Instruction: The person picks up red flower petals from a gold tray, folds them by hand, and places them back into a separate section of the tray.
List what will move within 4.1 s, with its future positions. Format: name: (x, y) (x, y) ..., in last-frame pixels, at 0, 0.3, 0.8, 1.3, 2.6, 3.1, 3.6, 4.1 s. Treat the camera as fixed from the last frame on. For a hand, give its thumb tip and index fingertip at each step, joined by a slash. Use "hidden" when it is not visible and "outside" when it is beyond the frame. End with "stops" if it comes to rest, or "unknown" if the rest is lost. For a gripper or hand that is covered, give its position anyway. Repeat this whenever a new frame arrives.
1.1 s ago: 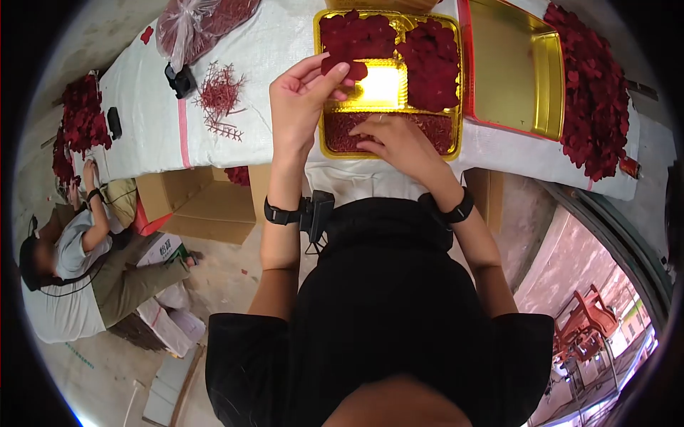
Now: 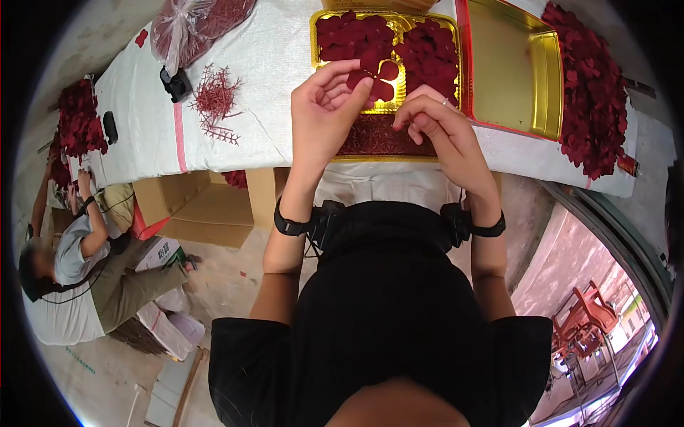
dark red four-lobed fabric petal: (373, 81) (371, 82) (436, 140) (384, 101) (414, 87) (412, 85) (426, 94) (429, 96)
left hand: (370, 84)/(363, 65) (366, 84)/(358, 65) (421, 143)/(424, 119) (387, 98)/(380, 75) (403, 100)/(396, 84) (404, 101)/(400, 84) (406, 103)/(408, 87) (407, 105)/(414, 93)
right hand: (414, 116)/(399, 119) (417, 113)/(410, 111) (360, 95)/(349, 70) (395, 149)/(391, 138) (419, 102)/(424, 87) (419, 100)/(421, 85) (424, 99)/(444, 66) (416, 100)/(426, 87)

